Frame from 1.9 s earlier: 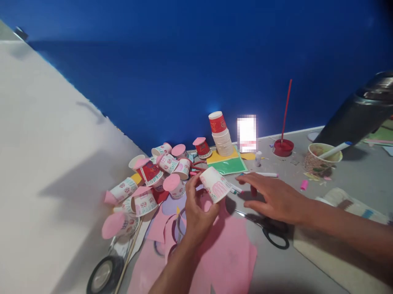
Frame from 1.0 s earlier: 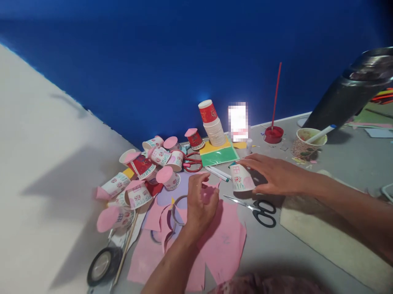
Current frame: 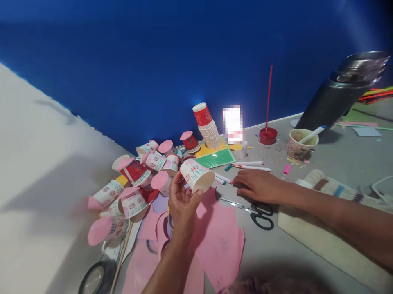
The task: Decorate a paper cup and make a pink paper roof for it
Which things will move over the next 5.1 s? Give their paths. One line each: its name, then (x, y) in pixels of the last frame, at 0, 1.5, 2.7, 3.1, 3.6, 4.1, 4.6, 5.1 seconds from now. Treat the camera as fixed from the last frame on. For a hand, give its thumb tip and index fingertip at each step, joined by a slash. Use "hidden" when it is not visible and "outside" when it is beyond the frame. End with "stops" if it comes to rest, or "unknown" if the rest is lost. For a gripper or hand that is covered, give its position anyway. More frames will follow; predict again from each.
white paper cup with drawings: (197, 176) (193, 174) (210, 181) (215, 183) (225, 187) (228, 189) stops
white marker with teal tip: (219, 180) hidden (239, 167) (249, 166) (238, 168) (238, 172) (240, 170) (240, 170)
white marker with pink end: (223, 177) (214, 158) (207, 162) stops
left hand: (200, 188)/(182, 171) (197, 184)/(179, 170) (209, 194)/(199, 173) (216, 198)/(204, 174) (227, 209)/(216, 175) stops
right hand: (238, 190)/(233, 186) (222, 161)/(223, 157) (250, 158)/(245, 161) (253, 163)/(249, 161) (243, 209)/(231, 164) (240, 201)/(226, 170) (241, 205)/(228, 168) (241, 204)/(227, 168)

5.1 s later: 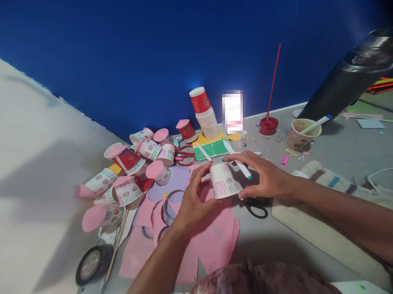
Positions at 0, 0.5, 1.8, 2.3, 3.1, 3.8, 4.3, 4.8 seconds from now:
white paper cup with drawings: (225, 180) (224, 180) (215, 176) (219, 180) (219, 180) (219, 179) (219, 178) (216, 176)
white marker with teal tip: (238, 160) (237, 161) (261, 155) (260, 160) (259, 161) (260, 163) (258, 162) (249, 159)
left hand: (224, 198)/(214, 165) (226, 199)/(214, 166) (218, 193)/(204, 163) (221, 195)/(208, 164) (222, 197)/(209, 164) (221, 197)/(207, 165) (221, 196)/(207, 163) (219, 193)/(204, 163)
right hand: (237, 195)/(224, 159) (237, 196)/(225, 158) (255, 154)/(249, 158) (252, 161)/(247, 164) (250, 163)/(246, 166) (250, 165)/(247, 168) (251, 162)/(247, 166) (241, 165)/(236, 162)

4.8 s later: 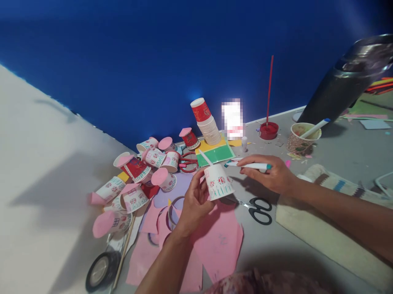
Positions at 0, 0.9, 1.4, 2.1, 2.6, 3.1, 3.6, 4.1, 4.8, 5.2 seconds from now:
white paper cup with drawings: (218, 182) (207, 177) (208, 176) (202, 176) (198, 174) (198, 173) (209, 176) (230, 188) (214, 181) (211, 178)
white marker with teal tip: (249, 165) (228, 172) (241, 171) stops
left hand: (221, 199)/(206, 169) (215, 189)/(197, 170) (213, 187)/(197, 169) (201, 188)/(197, 168) (185, 175)/(204, 176) (185, 175)/(204, 176) (211, 192)/(199, 169) (225, 205)/(217, 173) (215, 192)/(201, 170) (212, 190)/(198, 169)
right hand: (242, 171)/(237, 167) (240, 182)/(232, 180) (241, 179)/(240, 179) (241, 179)/(239, 179) (240, 179)/(237, 179) (241, 179)/(238, 179) (240, 179)/(235, 175) (238, 195)/(224, 169) (244, 159)/(245, 164) (245, 163)/(244, 166)

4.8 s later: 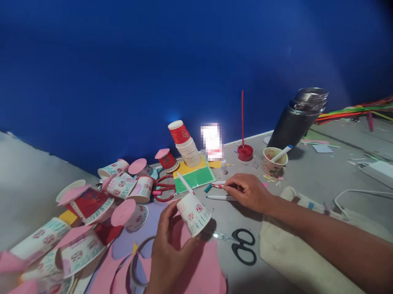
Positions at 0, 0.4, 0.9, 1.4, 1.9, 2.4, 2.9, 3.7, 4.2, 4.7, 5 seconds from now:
white paper cup with drawings: (194, 214) (190, 210) (191, 210) (192, 211) (194, 213) (193, 213) (194, 213) (195, 221) stops
long red paintbrush: (243, 119) (243, 119) (243, 119) (243, 119) (243, 119) (213, 170) (302, 116) (250, 193) (251, 197) (252, 205) (251, 206)
left hand: (195, 229)/(179, 201) (191, 228)/(175, 200) (193, 219)/(176, 199) (193, 220)/(176, 200) (194, 226)/(179, 200) (194, 230)/(180, 201) (196, 227)/(179, 201) (208, 234)/(189, 201) (211, 240)/(190, 200) stops
right hand: (225, 185)/(226, 190) (226, 189)/(226, 192) (222, 191)/(226, 194) (241, 121)/(247, 119) (236, 147)/(233, 143) (226, 161)/(229, 161) (257, 128)/(262, 135) (239, 190)/(240, 190) (236, 198)/(238, 200) (233, 205)/(236, 209) (231, 207)/(235, 212)

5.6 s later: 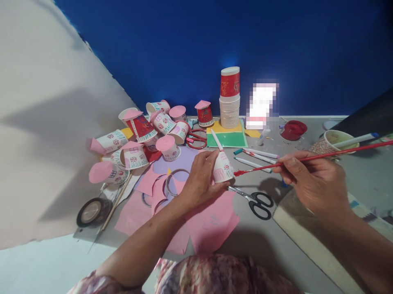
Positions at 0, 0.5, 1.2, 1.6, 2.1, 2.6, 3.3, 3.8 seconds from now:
long red paintbrush: (314, 158) (318, 154) (307, 167) (307, 167) (310, 165) (313, 163) (318, 162) (321, 160)
right hand: (281, 158)/(280, 163) (281, 156)/(286, 162) (275, 169)/(273, 170) (272, 169)/(270, 171) (278, 167)/(276, 168) (283, 165)/(280, 165) (281, 164)/(279, 165) (284, 162)/(282, 163)

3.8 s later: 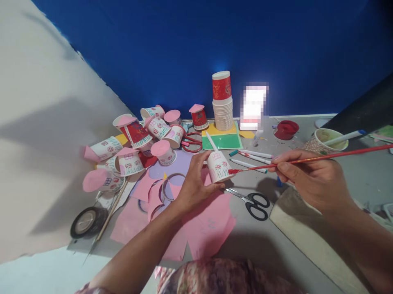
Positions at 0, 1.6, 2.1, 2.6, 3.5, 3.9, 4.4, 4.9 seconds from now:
white paper cup with drawings: (219, 167) (207, 165) (208, 160) (195, 158) (213, 159) (213, 160) (214, 162) (213, 158)
long red paintbrush: (311, 159) (299, 80) stops
white marker with red tip: (255, 158) (255, 158) (255, 158) (255, 158) (255, 158) (255, 158) (253, 156) (263, 147)
left hand: (223, 182)/(214, 152) (195, 159)/(202, 149) (208, 162)/(203, 153) (190, 155)/(198, 151) (212, 169)/(200, 148) (213, 169)/(201, 149) (213, 168)/(202, 150) (217, 167)/(203, 148)
right hand: (277, 162)/(275, 163) (272, 153)/(273, 157) (269, 154)/(266, 155) (267, 153)/(266, 155) (255, 171)/(256, 169) (261, 162)/(262, 162) (265, 158)/(266, 161) (270, 155)/(265, 151)

